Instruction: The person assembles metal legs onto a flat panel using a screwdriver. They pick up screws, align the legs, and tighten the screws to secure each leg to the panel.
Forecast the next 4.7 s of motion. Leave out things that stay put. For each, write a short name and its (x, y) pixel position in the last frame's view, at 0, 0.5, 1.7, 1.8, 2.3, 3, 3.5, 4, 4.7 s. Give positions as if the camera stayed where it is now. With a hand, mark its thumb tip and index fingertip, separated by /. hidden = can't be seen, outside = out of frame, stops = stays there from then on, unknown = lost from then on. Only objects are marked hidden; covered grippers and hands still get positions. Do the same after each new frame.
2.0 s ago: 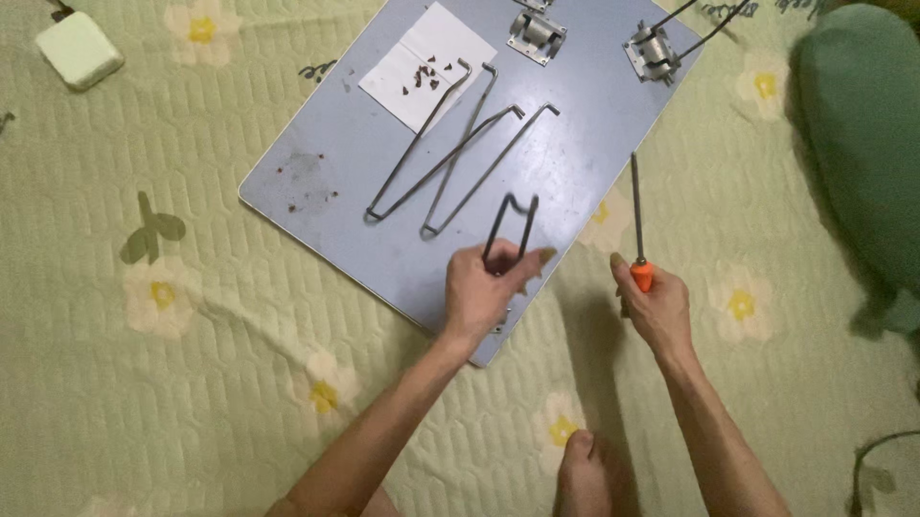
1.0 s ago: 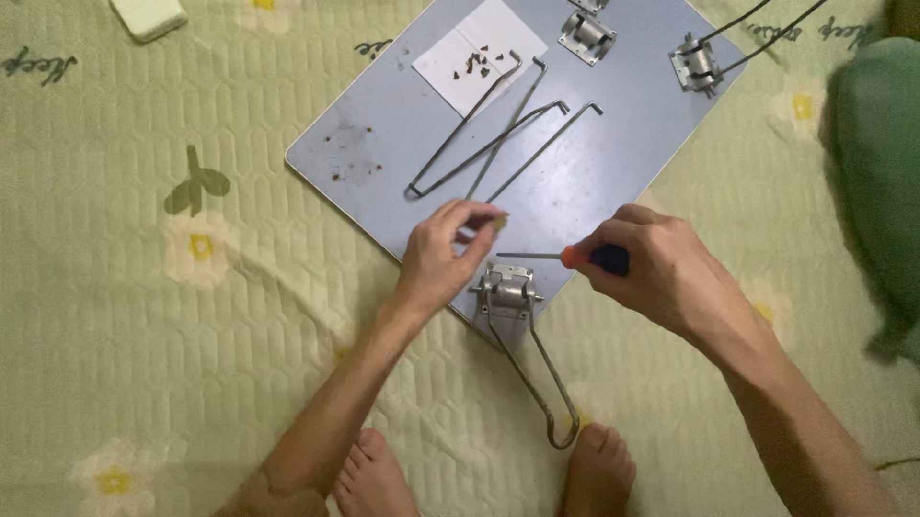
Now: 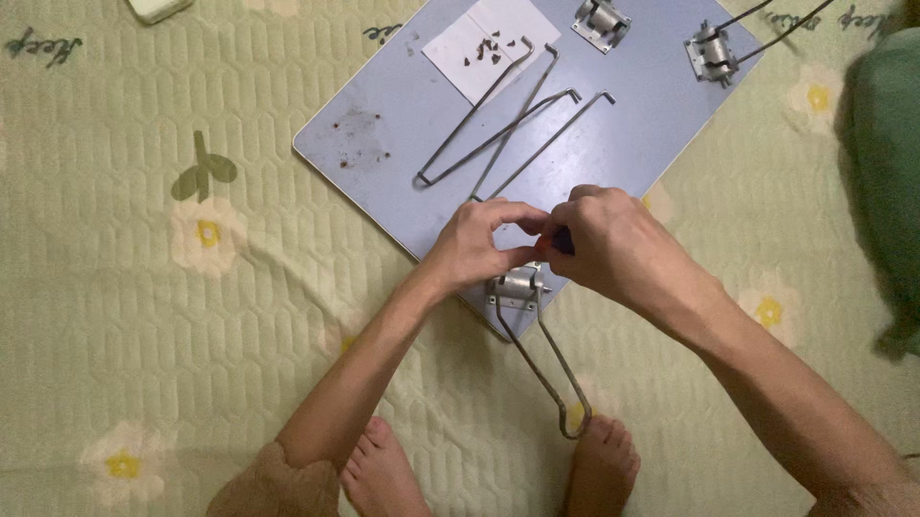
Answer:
orange and blue screwdriver: (549, 244) (551, 244) (524, 244) (518, 238) (532, 224) (521, 229) (528, 227) (522, 227) (510, 224)
left hand: (539, 260)/(551, 223) (538, 255)/(550, 219) (537, 257)/(500, 244) (533, 241)/(498, 234) (530, 248)/(534, 221) (527, 249)/(509, 230) (519, 247)/(524, 222) (528, 241)/(511, 223) (511, 248)/(500, 224)
right hand: (547, 252)/(549, 240) (543, 255)/(550, 239) (493, 244)/(547, 234) (490, 238)/(544, 235) (523, 243)/(545, 224) (507, 225)/(546, 224) (519, 236)/(539, 222) (508, 210)/(551, 212) (497, 236)/(521, 212)

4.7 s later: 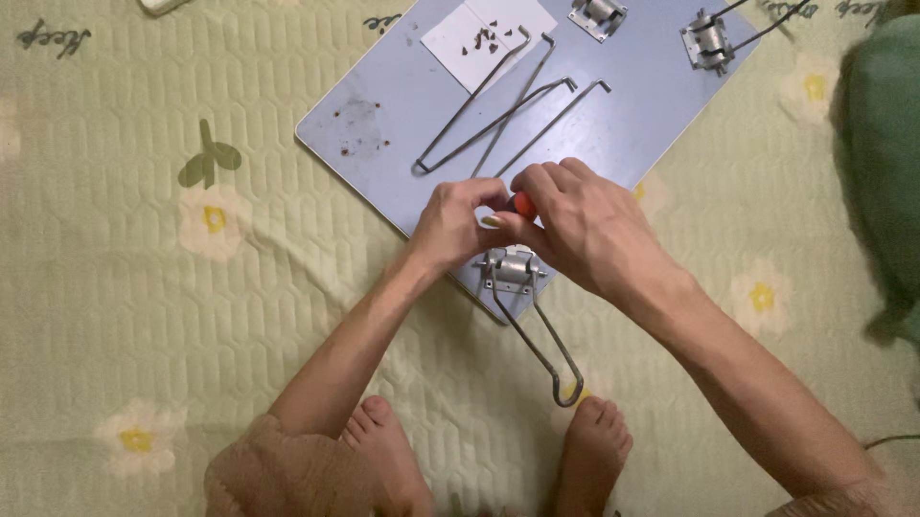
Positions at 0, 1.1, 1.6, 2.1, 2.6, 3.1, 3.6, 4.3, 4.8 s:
orange and blue screwdriver: (517, 210) (507, 212) (516, 218) (511, 218) (519, 224) (507, 218) (526, 206) (568, 196) (595, 197)
left hand: (518, 232)/(507, 208) (525, 236)/(489, 215) (528, 241)/(528, 211) (523, 239)/(530, 205) (538, 247)/(537, 204) (516, 238)/(491, 215) (487, 245)/(489, 205) (481, 255)/(485, 238) (485, 256)/(485, 245)
right hand: (504, 223)/(529, 198) (503, 217)/(552, 209) (524, 217)/(545, 190) (522, 224)/(540, 200) (515, 216)/(551, 190) (506, 233)/(540, 188) (533, 186)/(554, 183) (600, 160)/(615, 173) (634, 159)/(646, 171)

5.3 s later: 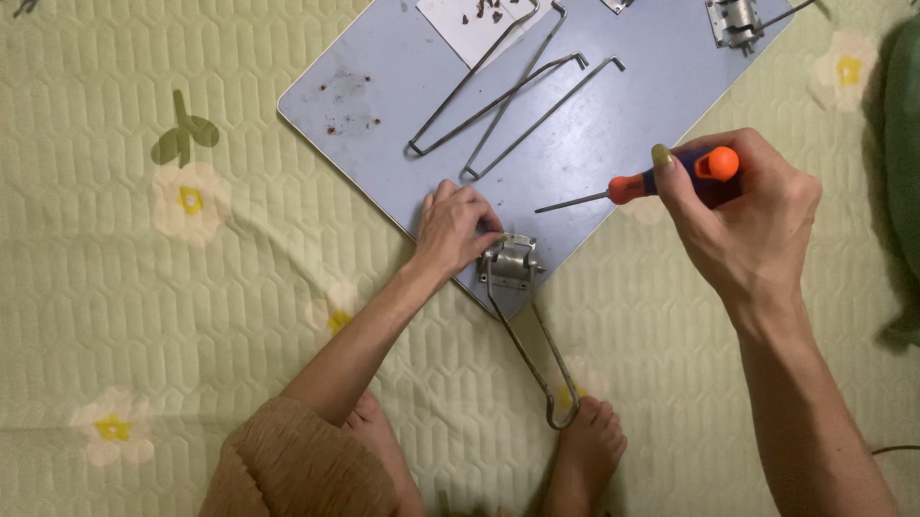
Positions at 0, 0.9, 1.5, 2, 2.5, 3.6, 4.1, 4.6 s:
orange and blue screwdriver: (624, 190) (654, 184) (612, 213) (606, 220) (587, 241) (563, 218) (588, 209) (590, 214)
left hand: (498, 241)/(493, 231) (483, 26)/(475, 12) (611, 232)/(636, 192) (600, 238)/(622, 201) (586, 258)/(605, 221) (579, 240)/(572, 209) (582, 235)/(588, 209) (596, 233)/(582, 205)
right hand: (667, 155)/(687, 167) (706, 167)/(711, 159) (621, 201)/(642, 191) (605, 211)/(628, 199) (584, 241)/(611, 226) (562, 212)/(586, 212) (573, 189)/(619, 209) (581, 219)/(616, 208)

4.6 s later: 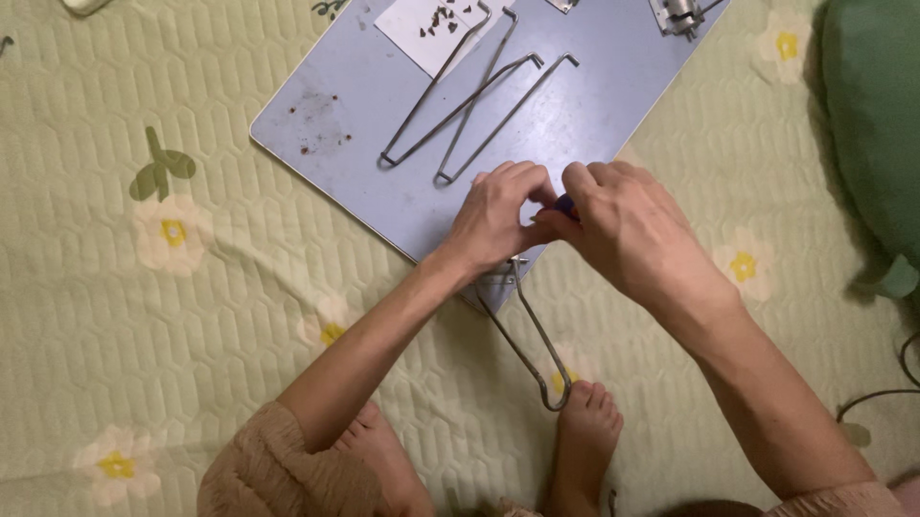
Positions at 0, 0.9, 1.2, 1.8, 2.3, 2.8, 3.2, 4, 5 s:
left hand: (565, 229)/(549, 202) (570, 225)/(534, 212) (559, 235)/(564, 206) (569, 242)/(560, 214) (560, 246)/(567, 214) (564, 227)/(533, 206) (562, 224)/(538, 197) (562, 234)/(547, 207) (527, 250)/(533, 212)
right hand: (547, 218)/(579, 204) (550, 200)/(598, 211) (565, 220)/(609, 208) (548, 214)/(609, 224) (554, 231)/(586, 211) (544, 198)/(595, 201) (545, 202)/(590, 200) (547, 216)/(589, 210) (549, 233)/(569, 204)

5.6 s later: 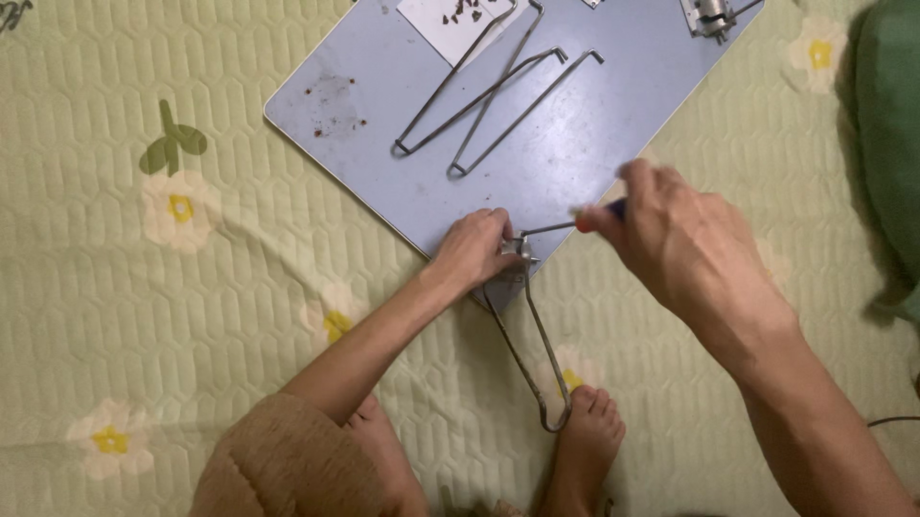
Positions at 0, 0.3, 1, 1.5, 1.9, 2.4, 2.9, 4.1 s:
orange and blue screwdriver: (586, 221) (597, 218) (613, 203) (615, 217) (625, 202) (613, 215) (593, 224) (592, 217)
right hand: (590, 221)/(631, 201) (608, 218)/(636, 204) (647, 206)/(670, 178) (641, 223)/(658, 196) (659, 204)/(679, 179) (639, 245)/(627, 227) (607, 259)/(616, 237) (507, 296)/(480, 322)

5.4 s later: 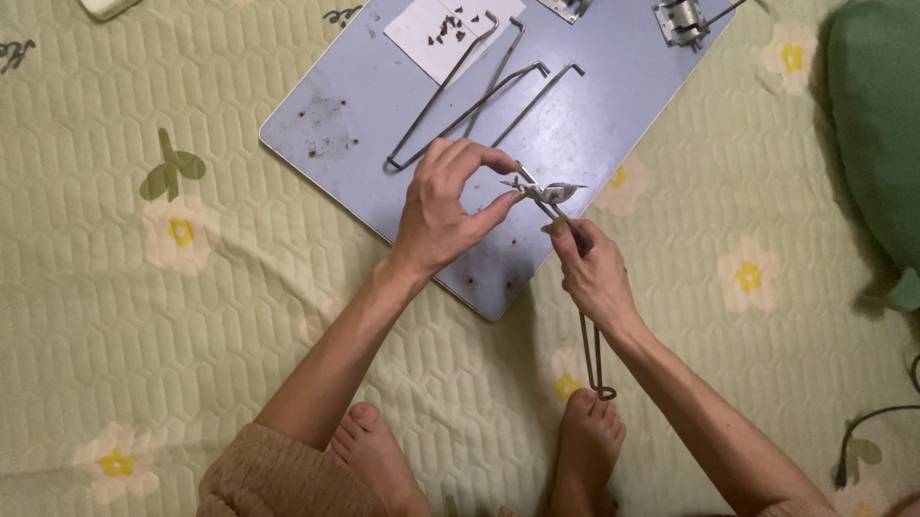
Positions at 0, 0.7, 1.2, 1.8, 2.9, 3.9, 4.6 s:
metal wire leg with hinge bracket: (574, 256) (578, 255) (568, 145) (549, 47) (544, 48) (546, 61) (537, 61)
left hand: (512, 194)/(510, 167) (511, 197)/(510, 175) (486, 110)/(471, 90) outside outside outside/(486, 1) outside
right hand: (555, 224)/(547, 234) (559, 222)/(554, 234) (546, 109)/(567, 126) (529, 16)/(558, 33) (522, 20)/(564, 24) (534, 12)/(555, 44) (534, 5)/(536, 47)

